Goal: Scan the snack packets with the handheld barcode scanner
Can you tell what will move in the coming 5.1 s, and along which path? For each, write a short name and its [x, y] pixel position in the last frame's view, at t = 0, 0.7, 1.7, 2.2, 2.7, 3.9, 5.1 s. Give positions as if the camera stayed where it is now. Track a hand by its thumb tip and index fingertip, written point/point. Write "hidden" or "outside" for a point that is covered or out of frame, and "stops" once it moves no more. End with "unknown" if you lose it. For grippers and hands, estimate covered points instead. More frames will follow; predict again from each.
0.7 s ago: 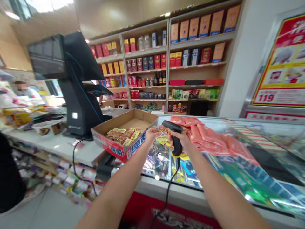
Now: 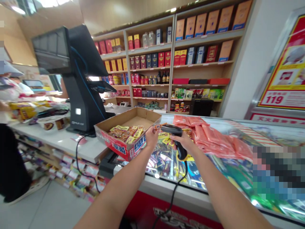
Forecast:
black handheld barcode scanner: [177, 137] [178, 136] [183, 131] [182, 130] [181, 131] [176, 138] [172, 127]
yellow and red snack packet: hidden hidden hidden [162, 136] [164, 124] [158, 135] [145, 108]
left hand: [158, 129]/[158, 130] [158, 129]/[158, 132] [165, 130]/[161, 133] [168, 138]/[162, 137] [162, 127]/[161, 125] [162, 130]/[160, 131] [141, 108]/[143, 107]
right hand: [169, 138]/[171, 139] [171, 136]/[173, 138] [177, 128]/[178, 130] [176, 128]/[177, 131] [176, 129]/[177, 131] [168, 138]/[171, 144] [166, 126]/[166, 128]

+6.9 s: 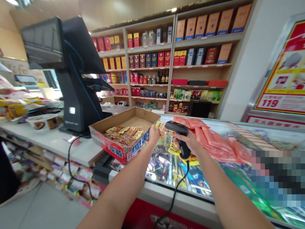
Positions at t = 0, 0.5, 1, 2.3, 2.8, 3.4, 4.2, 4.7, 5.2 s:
black handheld barcode scanner: [181, 136] [182, 135] [181, 135] [184, 132] [192, 136] [188, 139] [188, 138] [165, 131] [173, 132]
yellow and red snack packet: [162, 128] [156, 123] [158, 124] hidden hidden hidden hidden hidden hidden
yellow and red snack packet: hidden hidden hidden hidden [168, 130] [164, 124] [165, 126] [135, 111] hidden
left hand: [160, 128]/[159, 128] [155, 124]/[155, 125] [156, 125]/[156, 125] [163, 129]/[165, 128] [168, 132]/[169, 133] [164, 126]/[160, 127] [164, 126]/[161, 128] [132, 113]/[128, 113] [154, 134]/[153, 130]
right hand: [175, 135]/[176, 138] [175, 133]/[177, 138] [175, 133]/[176, 136] [179, 129]/[179, 131] [187, 134]/[186, 135] [183, 136]/[182, 138] [182, 135]/[182, 139] [158, 130]/[159, 133] [166, 130]/[168, 133]

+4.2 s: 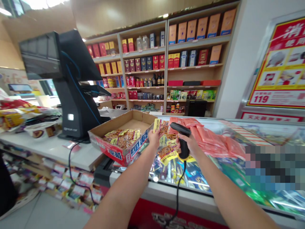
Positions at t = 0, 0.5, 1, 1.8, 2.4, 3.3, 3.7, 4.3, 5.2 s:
black handheld barcode scanner: [183, 137] [161, 131] [168, 131] [182, 139] [178, 142] [167, 135] [159, 135] [182, 136] [179, 137]
yellow and red snack packet: [161, 127] [132, 114] hidden hidden hidden hidden hidden hidden hidden
yellow and red snack packet: hidden hidden hidden [163, 133] [160, 132] [140, 122] [130, 136] hidden hidden
yellow and red snack packet: hidden hidden hidden hidden hidden hidden hidden [170, 148] [169, 141]
left hand: [160, 127]/[157, 129] [128, 116]/[125, 116] [151, 134]/[150, 131] [163, 135]/[160, 133] [162, 134]/[160, 132] [137, 120]/[136, 120] [121, 123]/[119, 117] [166, 157]/[166, 146] [165, 145]/[168, 136]
right hand: [177, 134]/[177, 138] [154, 130]/[155, 133] [162, 130]/[163, 133] [175, 137]/[176, 139] [171, 141]/[174, 145] [160, 135]/[162, 137] [152, 134]/[154, 136] [176, 134]/[177, 136] [175, 134]/[174, 134]

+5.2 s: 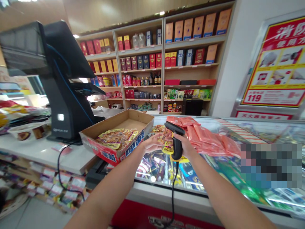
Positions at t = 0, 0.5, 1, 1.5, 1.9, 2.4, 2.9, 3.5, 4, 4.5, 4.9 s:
black handheld barcode scanner: [176, 137] [175, 139] [173, 141] [173, 140] [160, 135] [160, 136] [187, 133] [182, 135] [181, 136] [178, 139] [178, 139]
yellow and red snack packet: [166, 141] [156, 129] [156, 131] [155, 131] [135, 120] hidden hidden hidden hidden hidden hidden
yellow and red snack packet: hidden hidden hidden hidden hidden hidden hidden hidden [157, 138] [159, 130] [158, 129]
left hand: [162, 145]/[165, 136] [158, 131]/[158, 132] [155, 133]/[155, 137] [156, 133]/[157, 135] [136, 119]/[136, 123] [131, 124]/[129, 118] [186, 159]/[187, 144] [159, 138]/[156, 136] [156, 143]/[154, 137] [158, 129]/[154, 128] [158, 130]/[155, 129]
right hand: [172, 134]/[171, 134] [169, 137]/[169, 137] [166, 141]/[167, 141] [167, 139]/[168, 140] [154, 134]/[155, 135] [154, 134]/[155, 135] [182, 131]/[180, 131] [178, 133]/[178, 134] [176, 134]/[176, 135] [172, 138]/[173, 138] [172, 138]/[173, 139]

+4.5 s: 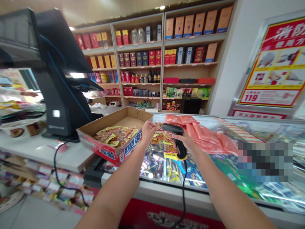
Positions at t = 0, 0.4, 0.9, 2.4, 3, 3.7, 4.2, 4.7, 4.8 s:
yellow and red snack packet: hidden hidden hidden hidden [157, 136] [162, 135] [156, 126] stops
left hand: [157, 127]/[153, 126] [157, 128]/[154, 127] [157, 128]/[154, 127] [153, 132]/[155, 131] [159, 142]/[156, 137] [165, 137]/[160, 135] [156, 127]/[153, 126] stops

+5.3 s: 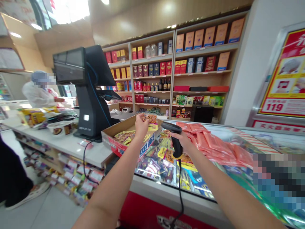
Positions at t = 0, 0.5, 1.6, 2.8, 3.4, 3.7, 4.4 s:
black handheld barcode scanner: [175, 135] [176, 137] [184, 144] [183, 142] [166, 136] [188, 137] [191, 139]
yellow and red snack packet: [166, 155] [166, 155] [166, 133] [166, 128] hidden hidden hidden
left hand: [148, 120]/[144, 114] [163, 138]/[166, 134] [170, 136]/[164, 134] [167, 132]/[162, 129] [136, 126]/[128, 116] [171, 139]/[170, 132] [172, 146]/[170, 142]
right hand: [169, 135]/[170, 135] [171, 135]/[170, 137] [178, 141]/[178, 142] [178, 141]/[179, 141] [161, 135]/[161, 136] [183, 134]/[182, 137] [187, 137]/[186, 139]

